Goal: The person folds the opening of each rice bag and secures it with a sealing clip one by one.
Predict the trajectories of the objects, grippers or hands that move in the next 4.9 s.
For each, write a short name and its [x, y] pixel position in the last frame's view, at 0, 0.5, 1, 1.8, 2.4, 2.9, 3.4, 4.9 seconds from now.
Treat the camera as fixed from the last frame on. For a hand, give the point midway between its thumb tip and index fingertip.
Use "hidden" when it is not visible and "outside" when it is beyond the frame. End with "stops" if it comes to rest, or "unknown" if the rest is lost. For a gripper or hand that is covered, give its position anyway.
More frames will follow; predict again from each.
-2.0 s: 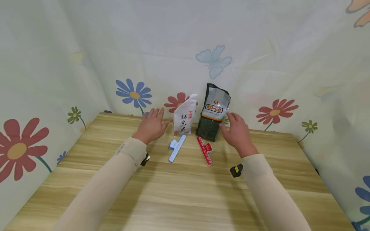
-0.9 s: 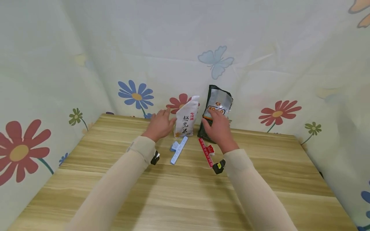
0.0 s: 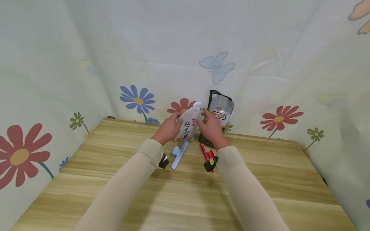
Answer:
white rice bag: [187, 124] [188, 127] [186, 126] [184, 126] [173, 131] [163, 138] [155, 144] [153, 146]
left hand: [179, 118] [179, 120] [176, 115] [174, 113] [163, 117] [152, 123] [145, 129] [147, 129]
right hand: [196, 113] [195, 114] [192, 111] [192, 108] [181, 112] [171, 120] [164, 124] [150, 125]

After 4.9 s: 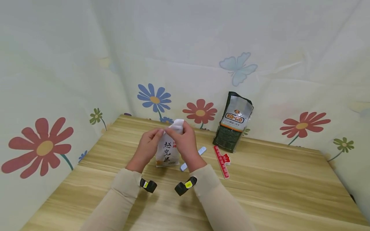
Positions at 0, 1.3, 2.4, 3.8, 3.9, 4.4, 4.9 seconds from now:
left hand: [163, 130] [164, 137] [165, 136] [185, 162] [184, 163] [183, 172] [178, 178]
right hand: [166, 125] [170, 129] [171, 127] [174, 131] stops

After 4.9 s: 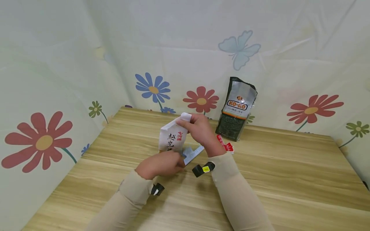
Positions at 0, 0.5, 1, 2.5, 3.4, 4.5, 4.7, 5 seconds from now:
white rice bag: [172, 137] [172, 136] [172, 136] [188, 131] stops
light blue sealing clip: [191, 156] [189, 162] [192, 159] [180, 172] [170, 167] [173, 149] [174, 141] [172, 137]
left hand: [179, 170] [179, 164] [183, 158] [175, 165] [171, 164] [170, 148] [169, 142] [167, 136]
right hand: [174, 122] [174, 122] [174, 123] [190, 112] stops

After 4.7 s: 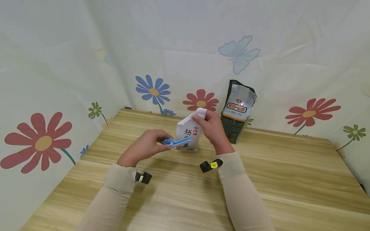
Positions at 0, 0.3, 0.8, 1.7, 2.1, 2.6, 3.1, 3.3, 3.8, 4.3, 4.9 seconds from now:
light blue sealing clip: [175, 142] [173, 138] [169, 134] [167, 130] [165, 130] [165, 132] [166, 135] [168, 136] [169, 137] [171, 136] [172, 135]
left hand: [169, 144] [167, 138] [164, 133] [160, 132] [158, 130] [159, 130] [160, 132] [161, 133] [163, 133] [164, 132] [165, 130]
right hand: [189, 114] [189, 114] [189, 115] [189, 115] [189, 117] [188, 118] [186, 117] [187, 117] [186, 118] [186, 120] [185, 122]

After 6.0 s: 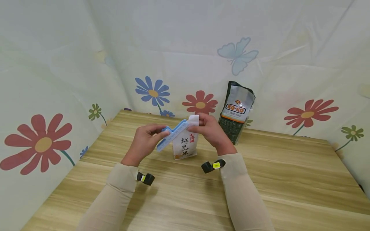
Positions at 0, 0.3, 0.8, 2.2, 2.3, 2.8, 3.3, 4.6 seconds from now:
light blue sealing clip: [173, 134] [174, 134] [175, 134] [176, 132] [176, 132] [178, 132] [179, 131] [180, 123]
left hand: [166, 129] [167, 129] [168, 129] [168, 127] [168, 126] [169, 127] [171, 126] [173, 139]
right hand: [185, 124] [185, 125] [184, 126] [181, 129] [181, 129] [180, 130] stops

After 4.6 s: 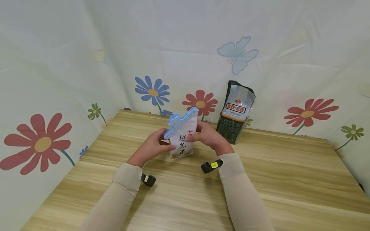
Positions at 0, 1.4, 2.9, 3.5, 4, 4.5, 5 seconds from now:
white rice bag: [182, 138] [180, 131] [163, 139] [163, 139] [163, 140] [165, 141] [157, 138]
light blue sealing clip: [180, 123] [177, 115] [167, 122] [166, 123] [166, 123] [167, 124] [163, 125]
left hand: [173, 139] [170, 133] [154, 134] [153, 135] [154, 135] [161, 126] [179, 123]
right hand: [181, 132] [179, 130] [167, 137] [167, 139] [168, 141] [180, 127] [197, 115]

